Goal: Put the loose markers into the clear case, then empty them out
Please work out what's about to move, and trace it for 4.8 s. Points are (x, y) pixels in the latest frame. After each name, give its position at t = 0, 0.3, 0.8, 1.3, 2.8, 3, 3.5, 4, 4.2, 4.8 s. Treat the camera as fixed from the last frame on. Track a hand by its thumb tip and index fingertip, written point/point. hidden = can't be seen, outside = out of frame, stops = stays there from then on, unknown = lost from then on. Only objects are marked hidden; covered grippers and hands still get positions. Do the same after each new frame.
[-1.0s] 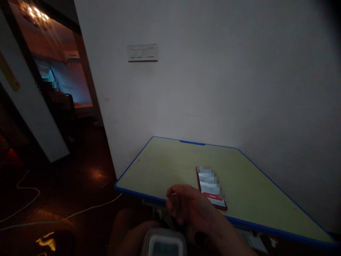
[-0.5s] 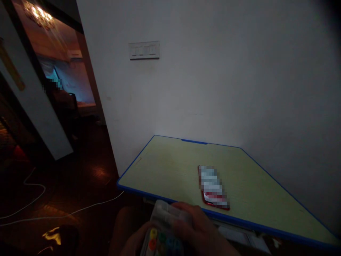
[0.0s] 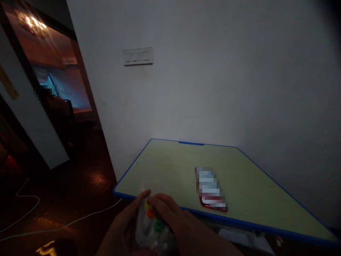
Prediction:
clear plastic marker case: (153, 229) (156, 176) (163, 148) (165, 143) (155, 163) (149, 163) (142, 166) (147, 165) (151, 163) (156, 150)
left hand: (151, 254)/(147, 195) (164, 185)/(152, 154) (154, 156)/(157, 140) (160, 150)/(158, 136) (145, 169)/(147, 156) (141, 169)/(142, 156) (135, 171)/(134, 159) (136, 171)/(138, 160) (148, 168)/(147, 155) (159, 152)/(153, 147)
right hand: outside/(146, 202) (152, 185)/(157, 163) (179, 140)/(170, 149) (186, 143)/(181, 147) (183, 157)/(181, 158) (192, 153)/(190, 154) (196, 154)/(190, 149) (177, 161)/(176, 160) (182, 160)/(179, 157) (220, 164)/(216, 161)

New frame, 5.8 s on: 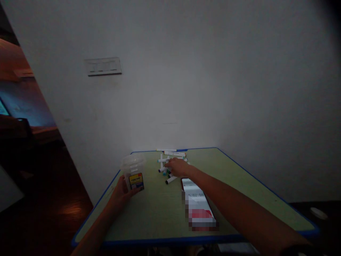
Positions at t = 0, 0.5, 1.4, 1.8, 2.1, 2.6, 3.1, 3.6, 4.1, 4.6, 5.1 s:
white marker with red ends: hidden hidden (181, 155) (183, 155) (196, 158) hidden hidden hidden hidden hidden hidden
white marker with mint ends: (171, 160) (171, 160) (171, 160) (171, 160) (171, 160) (185, 160) hidden hidden hidden hidden hidden
white marker with purple ends: (174, 165) (176, 163) (187, 163) (187, 163) (187, 163) (188, 164) (186, 163) (183, 163) stops
left hand: (140, 186)/(134, 174) (140, 186)/(134, 174) (140, 187)/(133, 178) (139, 187)/(133, 180) (141, 184)/(134, 178) (141, 185)/(133, 176) (140, 186)/(133, 177) (140, 186)/(133, 177) (140, 186)/(134, 179) (139, 189)/(133, 181) (138, 190)/(134, 184)
right hand: (173, 171)/(168, 169) (177, 167)/(177, 164) (187, 160)/(190, 158) (191, 161)/(193, 161) (203, 162)/(208, 163) (190, 161)/(194, 162) (176, 166)/(180, 162) (170, 158)/(169, 154) (173, 157)/(175, 156) (173, 156)/(174, 154) (171, 155)/(173, 153)

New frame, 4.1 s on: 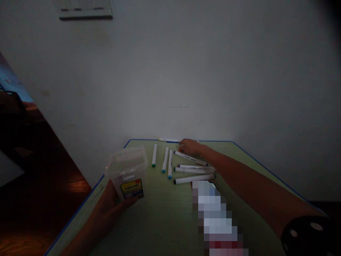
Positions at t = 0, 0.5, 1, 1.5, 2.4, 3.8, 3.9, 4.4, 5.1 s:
clear plastic marker case: (129, 178) (129, 179) (131, 179) (130, 175) (131, 170) (133, 171) stops
white marker with yellow ends: (171, 140) (171, 140) (170, 141) (205, 132) (287, 207) (303, 223) (293, 218) (266, 214) (253, 204)
left hand: (137, 192)/(128, 178) (134, 195)/(128, 180) (134, 196)/(129, 184) (137, 191)/(129, 174) (137, 187)/(131, 173) stops
right hand: (178, 149)/(180, 147) (178, 147)/(179, 144) (175, 146)/(177, 144) (211, 147)/(210, 149) (276, 209)/(257, 209) (272, 209)/(259, 211) (267, 207)/(256, 209) (250, 202)/(244, 198) (213, 171)/(205, 166)

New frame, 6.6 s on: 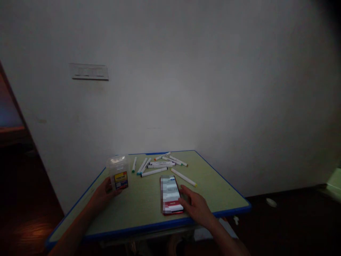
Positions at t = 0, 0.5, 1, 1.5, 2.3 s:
smartphone with red cover: (171, 195) (170, 195) (163, 195) stops
right hand: (180, 199)/(178, 186) (177, 213)/(176, 188) (164, 216)/(165, 194) (167, 212)/(167, 187) (170, 201)/(169, 186)

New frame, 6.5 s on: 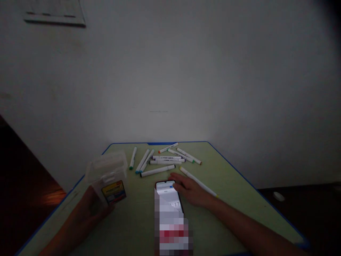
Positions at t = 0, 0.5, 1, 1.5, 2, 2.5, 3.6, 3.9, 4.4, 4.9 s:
clear plastic marker case: (110, 182) (111, 180) (109, 172) (112, 178) stops
right hand: (171, 186)/(166, 180) (240, 210)/(232, 208) (264, 209)/(256, 203) (264, 212)/(257, 206) stops

